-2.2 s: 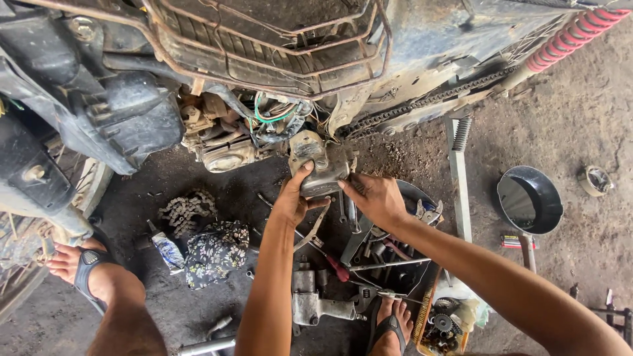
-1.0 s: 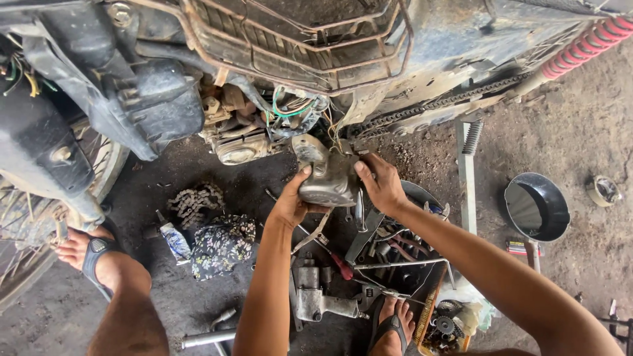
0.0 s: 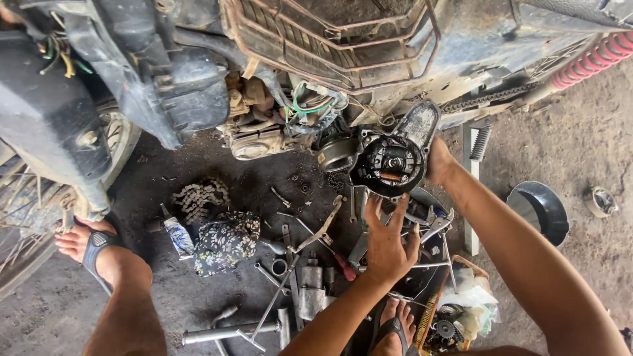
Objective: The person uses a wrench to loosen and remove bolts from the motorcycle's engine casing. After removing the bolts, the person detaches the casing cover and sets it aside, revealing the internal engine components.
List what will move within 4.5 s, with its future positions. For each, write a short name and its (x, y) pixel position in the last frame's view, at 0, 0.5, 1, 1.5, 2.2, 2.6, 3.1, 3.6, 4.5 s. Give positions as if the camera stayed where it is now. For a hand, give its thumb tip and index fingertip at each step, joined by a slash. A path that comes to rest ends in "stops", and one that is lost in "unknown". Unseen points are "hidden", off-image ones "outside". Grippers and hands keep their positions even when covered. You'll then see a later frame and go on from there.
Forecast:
left hand: (414, 227)/(403, 192) (400, 219)/(396, 198) (387, 188)/(388, 170) (387, 178)/(390, 166) (388, 179)/(388, 167) (392, 176)/(395, 138) (393, 174)/(395, 139) (389, 166)/(394, 142) (341, 173)/(344, 168)
right hand: (417, 125)/(394, 132) (412, 136)/(414, 146) (403, 141)/(406, 140) (404, 136)/(410, 142) (405, 138)/(406, 139) (406, 137)/(404, 134) stops

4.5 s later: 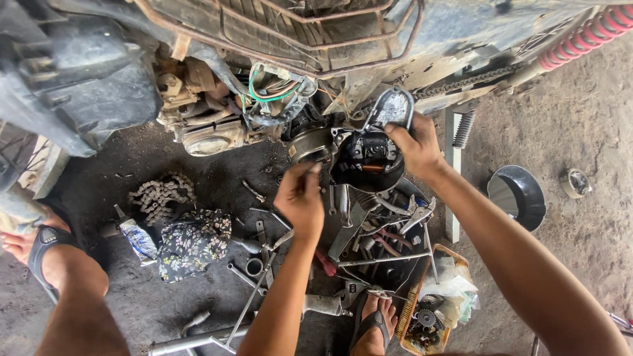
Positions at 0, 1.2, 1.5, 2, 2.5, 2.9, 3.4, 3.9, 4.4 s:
grey metal engine casing cover: (374, 146) (382, 144) (382, 146) (378, 155) (375, 153) (377, 156) stops
left hand: (319, 169)/(321, 164) (327, 190)/(336, 196) (327, 182)/(326, 185) (347, 184)/(342, 181) (344, 183)/(339, 179) (361, 162)/(363, 146) (364, 160)/(368, 136) (364, 162)/(370, 139) (372, 183)/(364, 145)
right hand: (390, 126)/(388, 130) (431, 94)/(396, 91) (427, 101)/(395, 102) (419, 123)/(395, 127) (411, 128)/(393, 120) (412, 129)/(389, 131) (417, 132)/(397, 132) (415, 129)/(395, 133) (424, 133)/(405, 134)

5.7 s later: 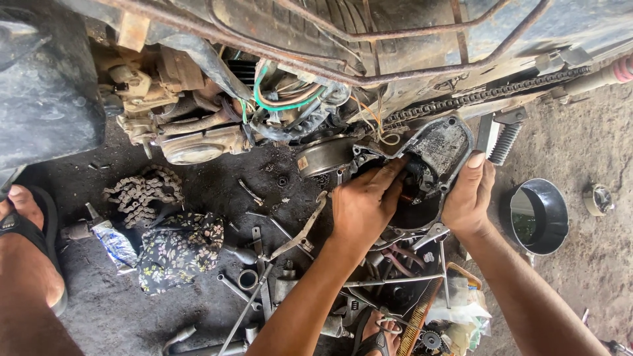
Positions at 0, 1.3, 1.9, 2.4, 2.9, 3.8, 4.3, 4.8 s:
left hand: (398, 181)/(403, 155) (401, 194)/(413, 171) (393, 189)/(395, 167) (395, 189)/(399, 166) (396, 191)/(401, 166) (401, 169)/(396, 165) (401, 171)/(396, 165) (404, 172)/(410, 159)

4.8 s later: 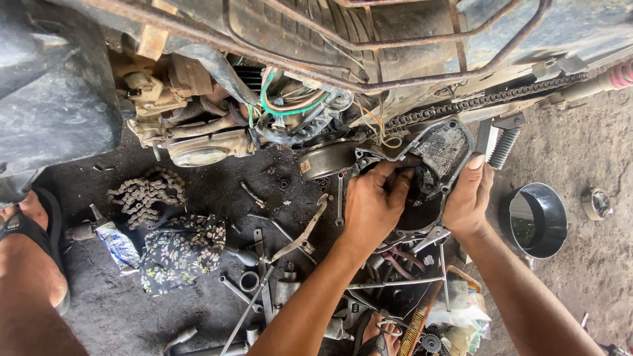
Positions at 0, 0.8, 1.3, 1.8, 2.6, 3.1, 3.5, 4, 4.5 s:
left hand: (407, 175)/(413, 162) (399, 202)/(403, 177) (407, 205)/(404, 168) (407, 211)/(405, 167) (354, 223)/(349, 224) (361, 222)/(355, 221) (361, 224)/(355, 223) (358, 221)/(353, 220) (292, 176)/(322, 165)
right hand: (476, 157)/(450, 147) (476, 155)/(449, 147) (484, 151)/(451, 140) (488, 151)/(464, 141) (481, 150)/(457, 138) (480, 156)/(456, 148) (475, 159)/(446, 157) (477, 157)/(453, 154) (489, 149)/(468, 133)

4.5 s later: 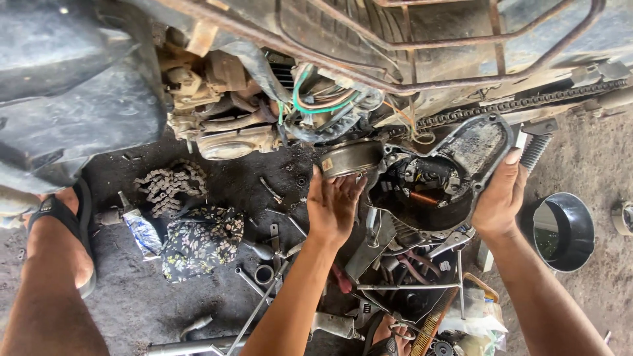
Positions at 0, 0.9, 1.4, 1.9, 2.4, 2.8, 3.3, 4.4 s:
grey metal engine casing cover: (437, 176) (446, 171) (447, 170) (448, 170) (447, 169) (453, 169) (461, 168) (460, 162)
left hand: (312, 169)/(342, 160) (361, 198)/(350, 171) (363, 198)/(351, 167) (354, 201)/(351, 176) (358, 202)/(350, 171) (326, 187)/(326, 178) (324, 163)/(351, 160) (331, 171)/(320, 166)
right hand: (516, 153)/(493, 136) (532, 139)/(495, 124) (533, 136)/(492, 120) (532, 137)/(492, 120) (532, 139)/(494, 124) (536, 141)/(495, 129) (538, 137)/(500, 120) (529, 134)/(498, 116)

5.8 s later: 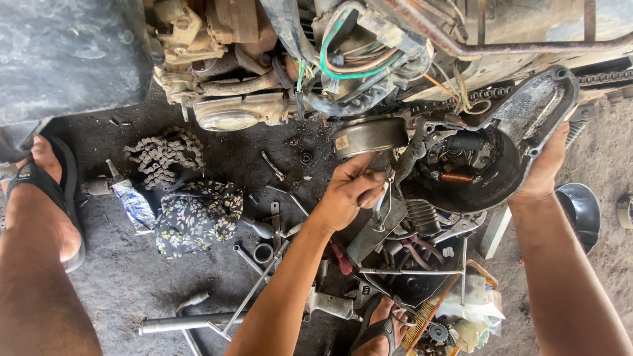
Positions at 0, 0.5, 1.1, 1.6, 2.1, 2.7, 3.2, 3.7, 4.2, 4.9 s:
grey metal engine casing cover: (481, 146) (477, 149) (455, 161) (454, 155) (466, 145) (465, 143) (446, 144) (411, 133) (417, 137) (415, 147)
dark floral cloth rag: (199, 219) (199, 219) (199, 219) (199, 219) (199, 219) (199, 219) (199, 219) (199, 219) (200, 221) (222, 264)
left hand: (383, 179)/(393, 153) (348, 181)/(350, 167) (371, 181)/(371, 186) (377, 192)/(376, 195) (403, 209)/(399, 212) (410, 214)/(405, 213) (415, 205)/(412, 203) (383, 229)/(379, 228) (222, 238)/(206, 206) (241, 287)/(241, 285)
right hand: (566, 121)/(528, 99) (562, 120)/(521, 101) (545, 140)/(513, 128) (543, 137)/(520, 128) (551, 104)/(506, 90) (542, 108)/(504, 95) (514, 116)/(486, 118) (458, 108)/(449, 98) (463, 113)/(457, 97) (477, 120)/(461, 102)

